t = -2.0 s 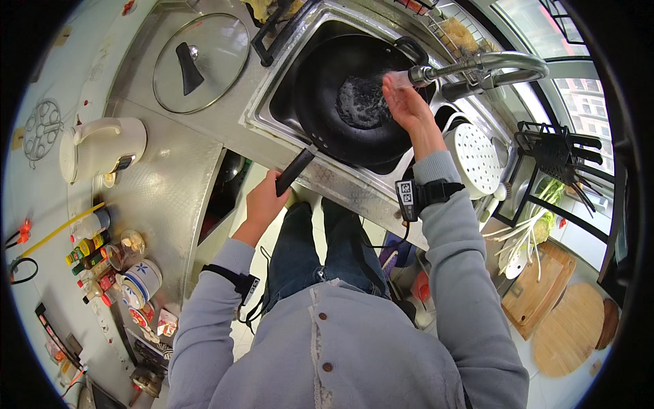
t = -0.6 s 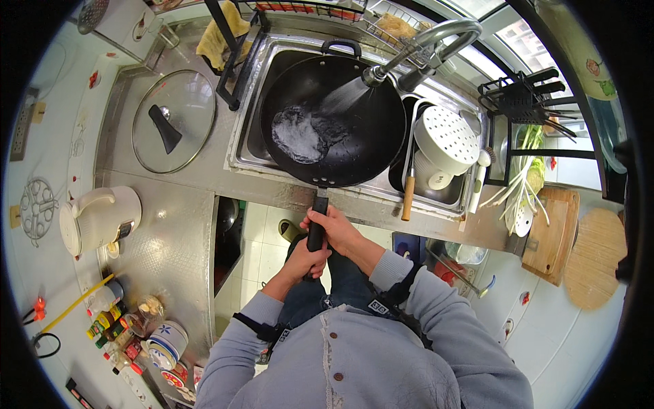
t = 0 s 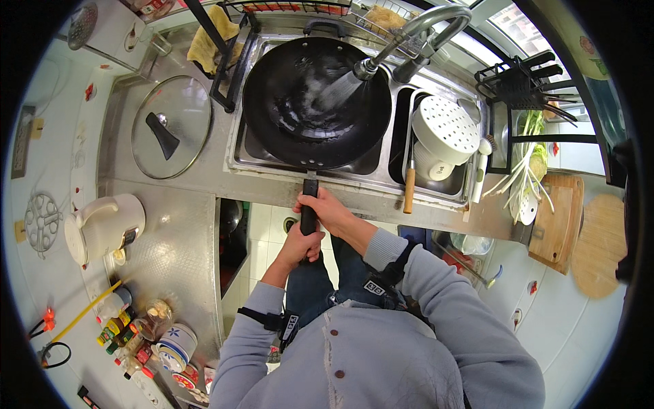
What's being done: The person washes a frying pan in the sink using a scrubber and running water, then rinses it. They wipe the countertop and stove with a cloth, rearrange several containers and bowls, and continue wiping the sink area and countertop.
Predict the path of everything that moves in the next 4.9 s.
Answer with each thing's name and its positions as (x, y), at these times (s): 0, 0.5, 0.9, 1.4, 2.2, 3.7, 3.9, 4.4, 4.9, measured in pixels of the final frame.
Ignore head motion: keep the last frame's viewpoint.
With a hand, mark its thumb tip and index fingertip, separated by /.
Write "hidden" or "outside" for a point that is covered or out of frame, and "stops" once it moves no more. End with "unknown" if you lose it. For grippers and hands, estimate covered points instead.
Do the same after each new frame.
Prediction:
steel wool scrubber: hidden hidden hidden hidden hidden (309, 45) (299, 47) (266, 110) (270, 88)
chrome gooseneck faucet: (414, 27) (414, 27) (414, 27) (415, 25) (406, 41) stops
left hand: (324, 235)/(316, 232) (322, 234)/(315, 230) (327, 226)/(320, 225) (328, 215)/(319, 221) (325, 207)/(319, 220) (329, 200)/(336, 221) (328, 197)/(332, 221) (317, 196)/(322, 221) (318, 195)/(323, 219)
right hand: (299, 197)/(300, 199) (298, 196)/(296, 201) (309, 195)/(308, 199) (406, 37)/(401, 23) (456, 45)/(447, 44) (311, 51)/(305, 44) (302, 53)/(294, 47) (275, 110)/(266, 111) (282, 88)/(270, 90)

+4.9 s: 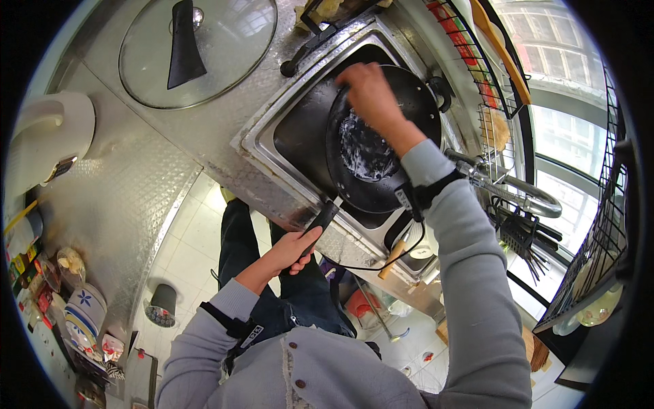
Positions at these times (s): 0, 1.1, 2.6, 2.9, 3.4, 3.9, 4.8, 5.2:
steel wool scrubber: (343, 80) (411, 73) (401, 71) (437, 92) (423, 88) (431, 110) (429, 117) (425, 140)
left hand: (319, 228)/(310, 251) (314, 226)/(307, 250) (308, 226)/(305, 250) (304, 225)/(299, 247) (304, 231)/(297, 249) (298, 225)/(293, 246) (305, 229)/(299, 248) (307, 229)/(298, 247)
right hand: (355, 91)/(343, 82) (406, 76)/(406, 67) (402, 79)/(402, 65) (433, 95)/(437, 86) (424, 95)/(428, 85) (428, 110)/(431, 115) (426, 114)/(428, 118) (421, 136)/(426, 140)

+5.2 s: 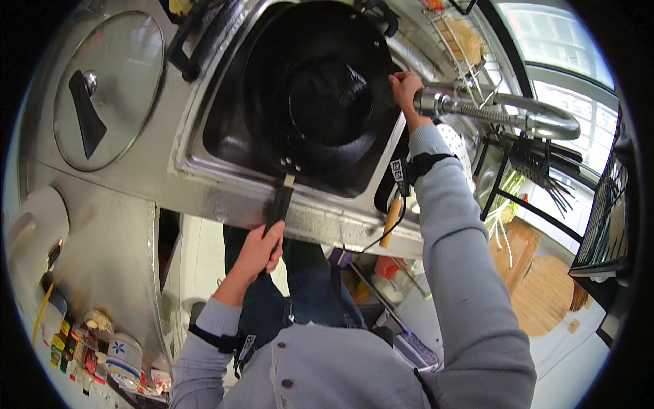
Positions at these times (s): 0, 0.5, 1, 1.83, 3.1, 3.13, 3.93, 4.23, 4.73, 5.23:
steel wool scrubber: (393, 80) (400, 75) (389, 124) (392, 117) (376, 147) (372, 150) (322, 171) (367, 154) (390, 57) (385, 127)
right hand: (387, 76)/(395, 78) (386, 77)/(398, 74) (390, 121)/(396, 126) (394, 107)/(399, 114) (376, 144)/(379, 152) (369, 149)/(374, 158) (324, 165)/(323, 170) (365, 149)/(366, 156) (385, 58)/(394, 56) (385, 123)/(393, 125)

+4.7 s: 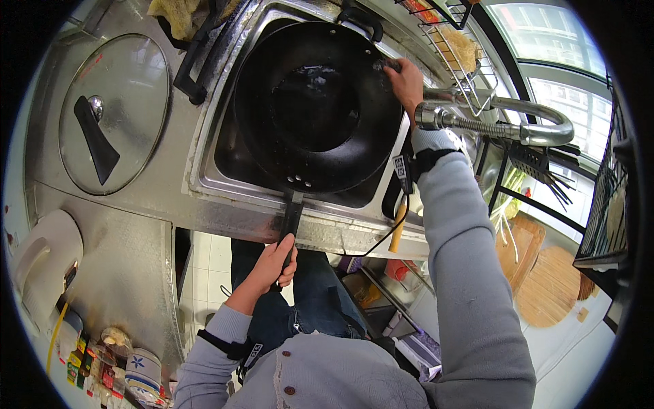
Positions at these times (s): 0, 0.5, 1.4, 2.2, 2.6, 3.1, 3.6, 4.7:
black wok with long handle: (318, 107) (319, 107) (316, 107) (308, 101) (299, 88) (267, 89) (299, 103) (317, 136)
steel wool scrubber: (387, 65) (387, 135) (384, 199) (392, 158) (394, 159) (381, 163) (384, 163) (391, 128)
left hand: (291, 234)/(293, 258) (290, 232)/(293, 257) (264, 223)/(270, 250) (287, 251)/(275, 256) (277, 260)/(269, 258) (246, 284)/(237, 280) (199, 306)/(186, 292) (225, 233)/(211, 220)
right hand: (383, 67)/(392, 64) (387, 131)/(395, 132) (397, 208)/(385, 188) (403, 163)/(395, 148) (404, 165)/(395, 148) (391, 166)/(379, 150) (395, 170)/(384, 153) (407, 130)/(391, 112)

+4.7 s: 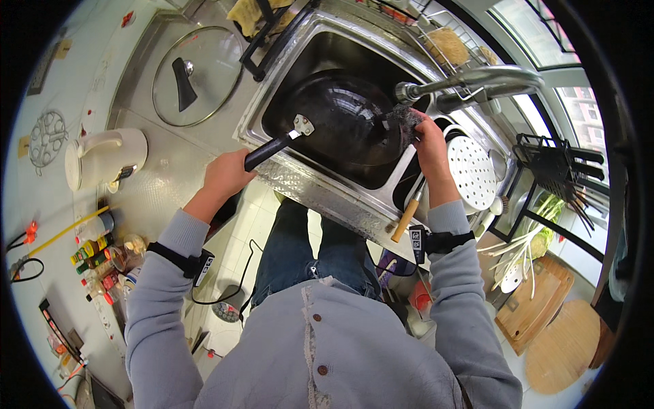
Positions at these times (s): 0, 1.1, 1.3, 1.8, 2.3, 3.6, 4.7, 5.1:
black wok with long handle: (342, 120) (335, 114) (339, 113) (343, 109) (338, 110) (346, 105) (339, 112) (332, 110)
chrome gooseneck faucet: (475, 78) (475, 78) (473, 87) (459, 70) (469, 59) (477, 101) (472, 85) (472, 85)
left hand: (254, 174)/(247, 163) (246, 156)/(242, 147) (245, 148)/(242, 139) (249, 142)/(248, 134) (249, 155)/(247, 148) (255, 144)/(245, 130) (255, 149)/(245, 138) (251, 152)/(243, 140)
right hand: (417, 124)/(407, 109) (477, 116)/(478, 117) (421, 116)/(427, 96) (392, 73)/(387, 68) (405, 64)/(408, 54) (413, 111)/(415, 107) (395, 99)/(400, 83) (374, 75)/(364, 70)

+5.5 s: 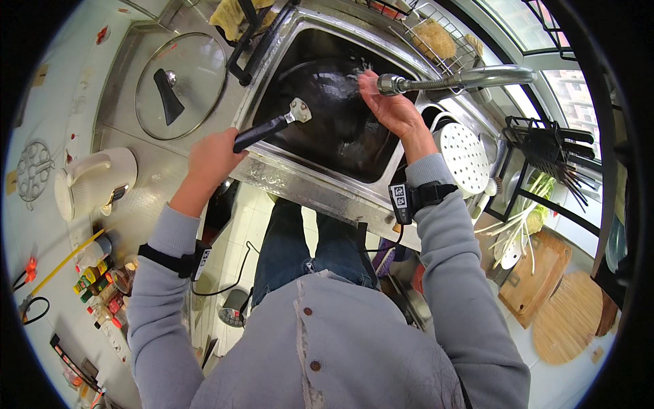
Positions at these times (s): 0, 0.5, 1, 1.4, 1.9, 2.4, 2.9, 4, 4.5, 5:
black wok with long handle: (329, 105) (340, 94) (338, 94) (344, 96) (352, 99) (317, 126) (298, 143) (251, 287) hidden hidden
left hand: (243, 152)/(233, 142) (246, 139)/(234, 127) (249, 149)/(238, 139) unknown
right hand: (376, 78)/(365, 72) (449, 101)/(440, 103) (494, 60)/(476, 57) (450, 130)/(437, 137) (265, 134)/(258, 147) (271, 169)/(269, 175) (347, 125)/(331, 125) (214, 283)/(207, 269) (204, 365)/(201, 359) (191, 360)/(181, 357)

